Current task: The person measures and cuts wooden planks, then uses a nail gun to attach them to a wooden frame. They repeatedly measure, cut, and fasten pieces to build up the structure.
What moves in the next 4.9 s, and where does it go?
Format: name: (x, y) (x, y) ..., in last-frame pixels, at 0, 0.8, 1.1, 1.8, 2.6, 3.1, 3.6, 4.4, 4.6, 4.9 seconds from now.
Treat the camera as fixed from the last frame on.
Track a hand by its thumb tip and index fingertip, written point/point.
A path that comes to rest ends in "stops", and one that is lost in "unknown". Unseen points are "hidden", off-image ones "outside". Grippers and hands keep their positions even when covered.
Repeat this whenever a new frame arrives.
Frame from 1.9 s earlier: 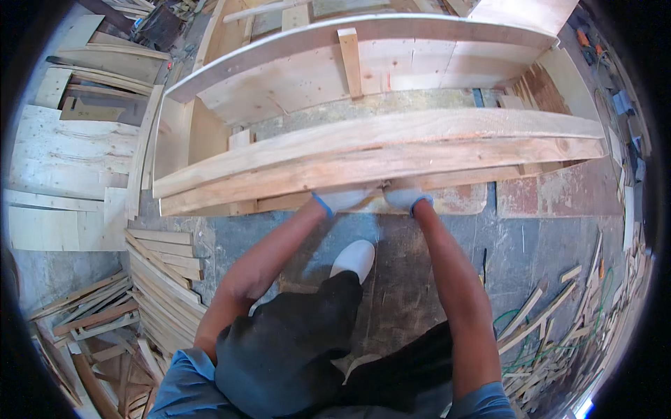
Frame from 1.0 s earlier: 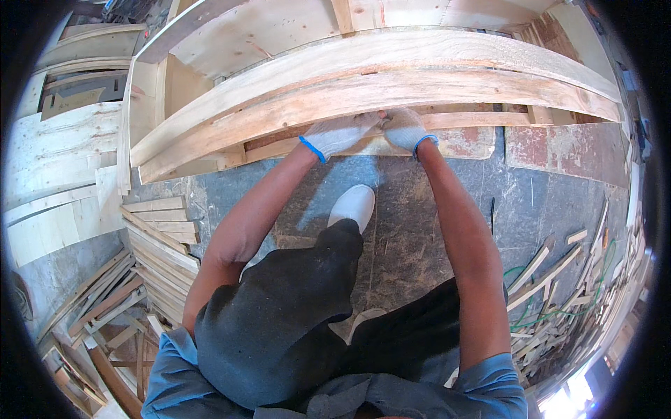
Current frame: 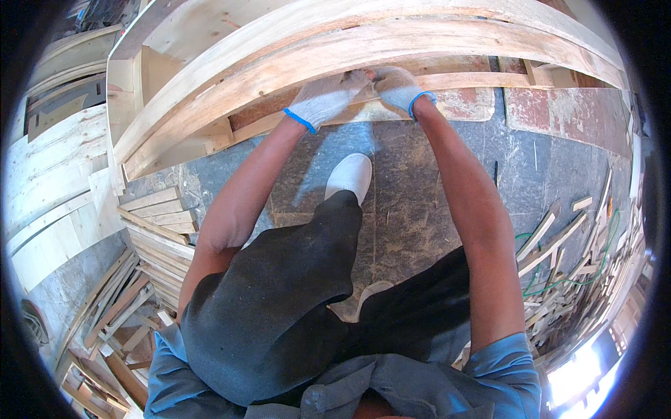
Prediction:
red pneumatic nail gun: hidden hidden (463, 298) (441, 292) (508, 305) (567, 312) (623, 111) outside outside outside
left hand: (371, 76)/(361, 71) (338, 145)/(347, 111) (285, 7)/outside outside (351, 28)/outside outside outside outside outside outside
right hand: (374, 82)/(366, 80) (504, 240)/(507, 231) (456, 309)/(455, 309) (416, 296)/(422, 300) (436, 335)/(434, 337) (544, 326)/(540, 321) (618, 207)/(611, 215) (539, 27)/(542, 41) (548, 41)/(545, 53) (555, 51)/(552, 45)

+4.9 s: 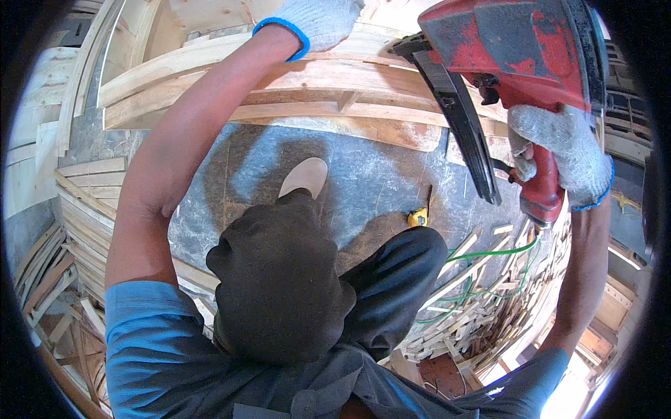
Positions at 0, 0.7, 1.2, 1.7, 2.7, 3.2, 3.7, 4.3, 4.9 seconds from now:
red pneumatic nail gun: (516, 86) (476, 97) (445, 176) (450, 191) (410, 201) (383, 167) (497, 224) (429, 319) (421, 322)
left hand: (351, 11)/(347, 14) (326, 79)/(346, 33) (331, 72)/(364, 24) (329, 67)/(359, 27) (333, 72)/(360, 28) (346, 78)/(358, 28) (336, 62)/(371, 22) (297, 96)/(296, 78) (305, 84)/(304, 77)
right hand: (510, 119)/(509, 114) (452, 152)/(443, 125) (389, 211)/(413, 177) (405, 207)/(398, 184) (358, 244)/(370, 218) (336, 219)/(352, 193) (470, 243)/(488, 229) (416, 325)/(415, 330) (429, 279)/(430, 287)

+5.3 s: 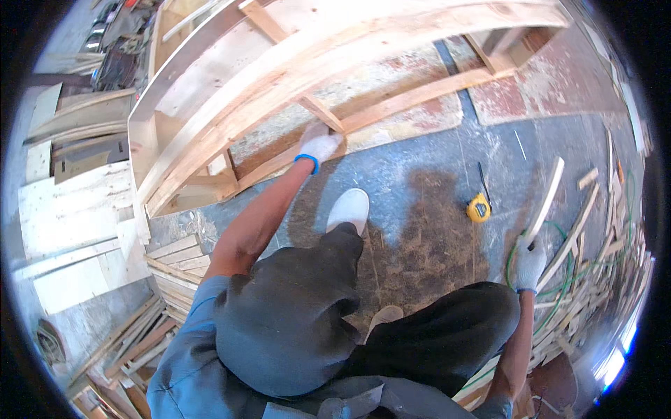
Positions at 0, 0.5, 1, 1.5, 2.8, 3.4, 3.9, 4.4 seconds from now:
long wooden plank: (570, 239) (570, 239) (570, 239) (570, 239) (570, 239) (548, 272) (543, 245) (583, 242)
short wooden plank: (545, 201) (308, 48) (302, 49) (297, 51) (404, 89) (517, 214) stops
left hand: (341, 135)/(332, 130) (342, 144)/(334, 137) (339, 145)/(333, 136) (330, 140)/(327, 137) (326, 119)/(332, 99) (299, 98)/(309, 94) (301, 94)/(309, 92) (307, 126)/(309, 124)
right hand: (522, 237)/(526, 238) (352, 102)/(359, 103) (331, 104)/(335, 112) (335, 115)/(334, 109) (414, 129)/(428, 136) (529, 279)/(534, 287) (517, 272)/(520, 279) (556, 243)/(547, 251)

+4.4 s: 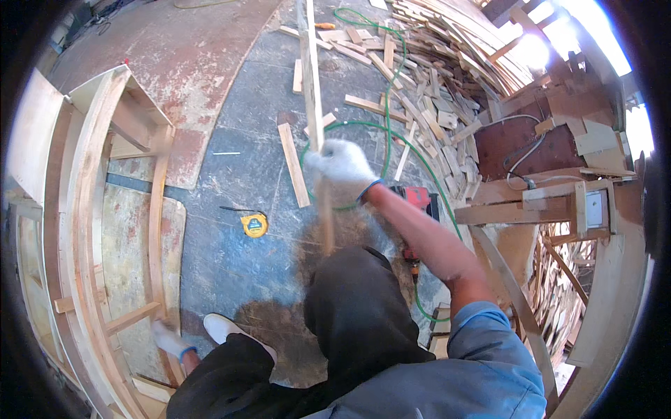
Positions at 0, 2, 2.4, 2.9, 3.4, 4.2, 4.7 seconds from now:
long wooden plank: (316, 120) (351, 140) (316, 151) stops
short wooden plank: hidden (254, 118) (254, 118) (259, 132) (285, 170) (295, 181) (310, 146)
left hand: (155, 319)/(157, 316) (250, 287)/(254, 283) (235, 309)/(239, 302) (231, 319)/(233, 310) (229, 313)/(232, 307) stops
right hand: (305, 156)/(320, 162) (365, 162)/(367, 148) (288, 141)/(298, 136) (278, 135)/(283, 137) (320, 176)/(316, 177) (313, 184)/(316, 179) (351, 169)/(362, 166)

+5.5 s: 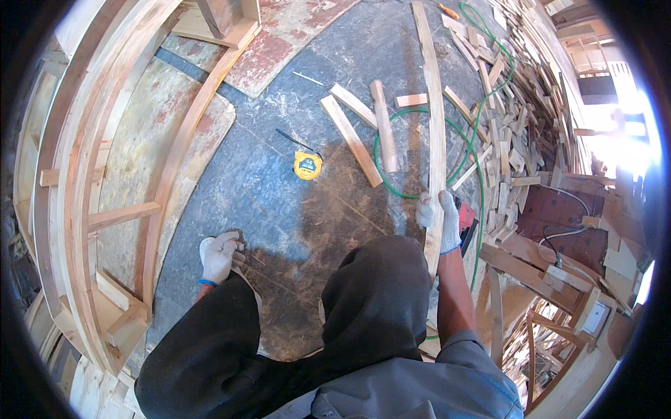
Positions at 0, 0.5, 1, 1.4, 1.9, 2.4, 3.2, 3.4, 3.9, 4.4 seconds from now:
long wooden plank: (436, 136) (331, 149) (320, 156) (289, 126) (293, 136) (269, 183) (195, 206) (193, 212) (192, 223) (187, 220)
left hand: (231, 241)/(237, 236) (254, 224)/(250, 204) (273, 200)/(266, 187) (295, 186)/(296, 191) (311, 196)/(317, 194) (283, 185)/(288, 178) (164, 194)/(174, 186) (161, 203)/(170, 193) (151, 210)/(163, 195) (155, 202)/(166, 194)
right hand: (444, 187)/(426, 194) (398, 239)/(388, 227) (446, 120)/(447, 93) (305, 246)/(298, 237) (305, 254)/(304, 253) (350, 282)/(354, 268) (287, 248)/(290, 238) (279, 255)/(284, 247) (278, 264)/(284, 252) (279, 263)/(284, 253)

